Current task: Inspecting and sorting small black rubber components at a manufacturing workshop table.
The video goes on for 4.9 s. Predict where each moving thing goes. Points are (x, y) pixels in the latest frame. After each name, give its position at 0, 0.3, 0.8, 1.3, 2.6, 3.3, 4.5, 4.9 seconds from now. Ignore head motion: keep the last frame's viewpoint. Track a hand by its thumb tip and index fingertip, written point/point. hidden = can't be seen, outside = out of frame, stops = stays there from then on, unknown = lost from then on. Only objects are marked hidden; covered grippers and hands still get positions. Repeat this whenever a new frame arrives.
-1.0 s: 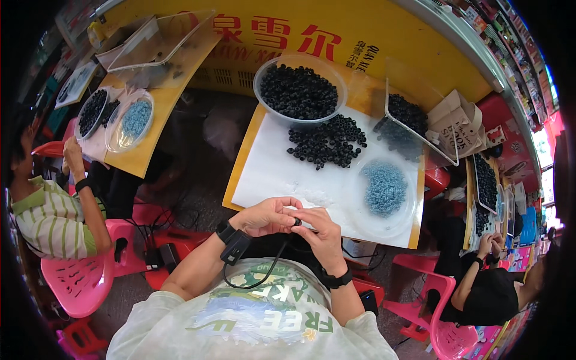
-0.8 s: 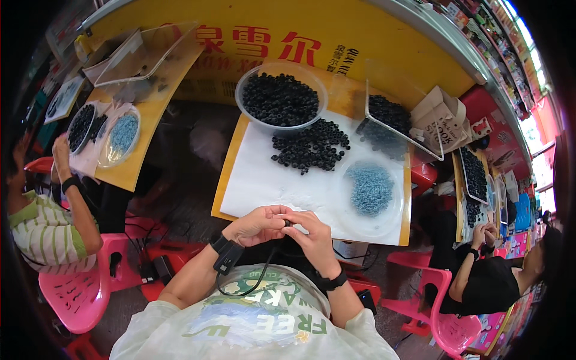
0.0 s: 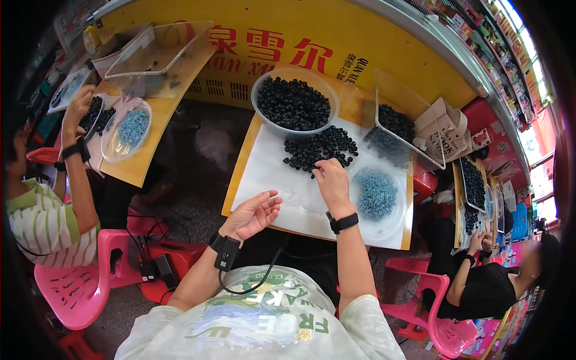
small black rubber cap: hidden (318, 168) (306, 191) (300, 199) (275, 189) (266, 187) (284, 194) (282, 193)
left hand: (266, 194)/(275, 193) (270, 195)/(277, 192) (299, 189)/(302, 185) (295, 200)/(297, 196) (273, 188)/(273, 187) (259, 185)/(262, 183) (278, 194)/(281, 191) (276, 192)/(280, 190)
right hand: (315, 173)/(318, 166) (313, 173)/(316, 166) (311, 194)/(308, 187) (305, 204)/(307, 200) (313, 200)/(312, 200) (300, 195)/(300, 189) (290, 199)/(291, 193) (307, 201)/(307, 189)

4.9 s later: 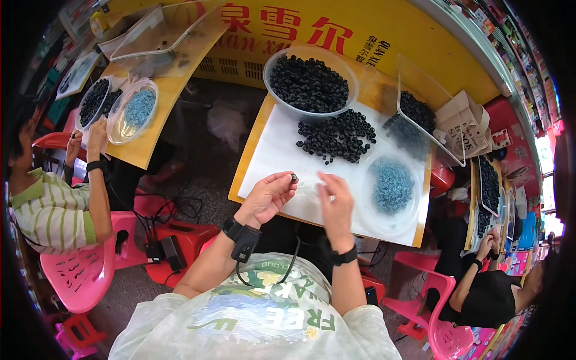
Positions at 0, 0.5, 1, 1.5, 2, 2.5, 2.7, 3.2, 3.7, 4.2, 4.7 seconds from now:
small black rubber cap: (293, 178) (300, 182) (314, 184) (316, 191) (318, 205) hidden hidden hidden hidden hidden hidden
small black rubber cap: hidden hidden hidden hidden hidden hidden hidden hidden (334, 177) (320, 194) (309, 186)
tiny blue insert: hidden (330, 180) (318, 186) hidden hidden hidden hidden hidden hidden hidden hidden
left hand: (287, 177)/(292, 175) (294, 180)/(298, 178) (307, 182)/(310, 179) (310, 188)/(314, 184) (312, 202)/(315, 195) (298, 175)/(312, 178) (298, 177)/(312, 179) (297, 178)/(311, 181) (315, 182)/(319, 176) (314, 194)/(316, 183) (306, 186)/(309, 180)
right hand: (320, 189)/(321, 176) (333, 183)/(333, 179) (321, 192)/(322, 184) (316, 200)/(321, 189) (315, 211)/(316, 198) (423, 117)/(435, 107) (368, 142)/(368, 134) (337, 156)/(332, 151) (339, 179)/(331, 172) (327, 200)/(324, 191) (409, 217)/(411, 209)

